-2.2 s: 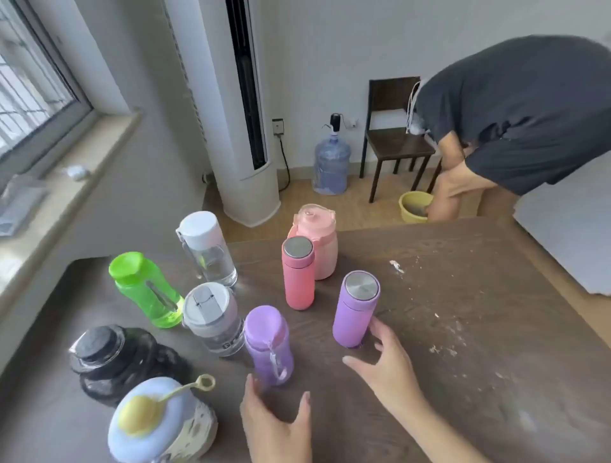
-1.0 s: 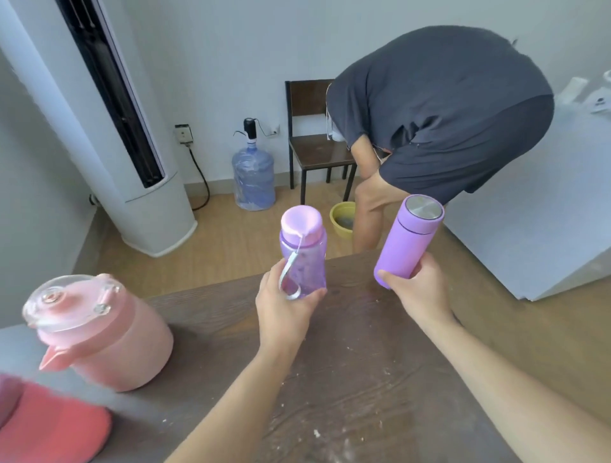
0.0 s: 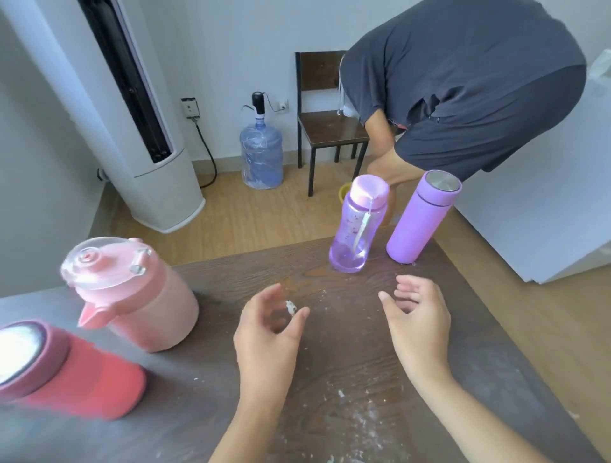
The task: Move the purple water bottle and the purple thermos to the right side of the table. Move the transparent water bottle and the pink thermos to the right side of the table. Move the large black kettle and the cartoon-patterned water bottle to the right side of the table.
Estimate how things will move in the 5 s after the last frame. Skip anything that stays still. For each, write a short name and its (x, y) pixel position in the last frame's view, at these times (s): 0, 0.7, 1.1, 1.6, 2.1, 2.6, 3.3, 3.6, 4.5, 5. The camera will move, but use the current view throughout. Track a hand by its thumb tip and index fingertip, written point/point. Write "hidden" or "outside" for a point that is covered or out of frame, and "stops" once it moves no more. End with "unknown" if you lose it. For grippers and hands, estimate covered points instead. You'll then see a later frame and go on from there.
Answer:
clear bottle with white and grey flip lid: outside outside outside (159, 407) (371, 310) (385, 302) (381, 305) stops
pink thermos: (67, 374) (67, 374) (96, 363) (283, 340) (461, 292) (471, 290) (459, 292) stops
left hand: (306, 308)/(284, 286) outside outside (228, 421)/(155, 392) (401, 341)/(351, 309) (409, 341)/(358, 297) outside outside outside outside
right hand: (383, 296)/(398, 281) (82, 433)/(110, 383) (81, 424)/(111, 389) (261, 393)/(287, 359) (426, 332)/(452, 319) (438, 333)/(459, 316) outside outside outside outside

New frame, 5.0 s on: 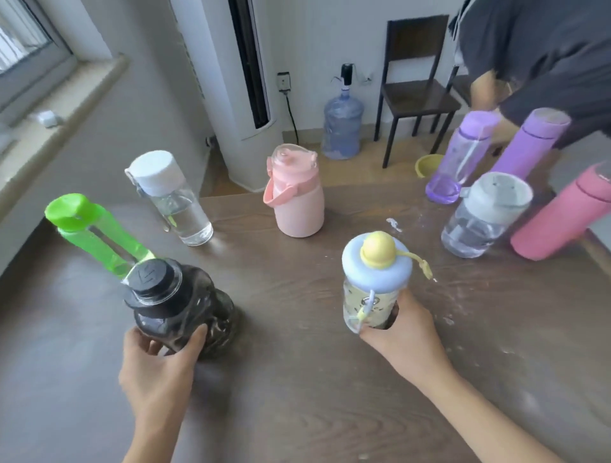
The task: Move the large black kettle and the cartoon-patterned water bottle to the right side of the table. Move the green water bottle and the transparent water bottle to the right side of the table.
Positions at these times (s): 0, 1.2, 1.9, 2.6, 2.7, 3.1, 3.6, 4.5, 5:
large black kettle bottle: (179, 307) (501, 290) (515, 292) stops
cartoon-patterned bottle with blue and yellow lid: (374, 283) outside outside stops
green water bottle: (97, 237) (97, 237) (97, 237) (97, 237) (97, 237) (97, 237) (115, 236) (468, 380) (591, 398)
clear bottle with white screw cap and strap: (172, 199) (172, 199) (172, 199) (172, 199) (172, 199) (172, 199) (185, 205) (597, 397) outside
left hand: (205, 327)/(167, 324) (504, 326)/(478, 291) (506, 331)/(485, 280) (239, 332)/(235, 313) (182, 326)/(177, 311) (131, 277)/(87, 256) (147, 271)/(122, 250) (496, 450)/(453, 390) outside/(554, 394)
right hand: (350, 327)/(370, 299) (572, 300)/(603, 282) (568, 336)/(603, 310) (330, 339)/(327, 329) (282, 320)/(278, 312) (190, 247)/(198, 228) (180, 245)/(203, 225) (513, 426)/(559, 404) outside

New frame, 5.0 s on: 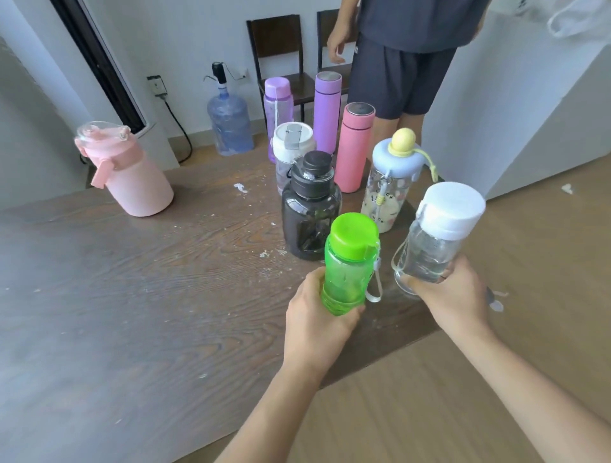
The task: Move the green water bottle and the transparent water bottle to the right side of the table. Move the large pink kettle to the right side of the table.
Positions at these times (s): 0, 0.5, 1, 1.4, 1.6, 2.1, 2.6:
green water bottle: (349, 263) (352, 269) (352, 281) (352, 281) hidden hidden hidden
large pink kettle: (126, 170) (126, 170) (126, 170) (126, 170) (126, 170) (134, 165) (211, 134)
left hand: (363, 305)/(335, 272) (353, 320)/(334, 272) (221, 292)/(229, 277) (134, 248)/(130, 228) (120, 224)/(102, 199) (145, 208)/(130, 180) (215, 174)/(205, 149)
right hand: (400, 274)/(431, 266) (407, 298)/(438, 284) (265, 331)/(269, 309) (173, 246)/(186, 220) (155, 214)/(171, 188) (148, 207)/(168, 172) (217, 175)/(235, 146)

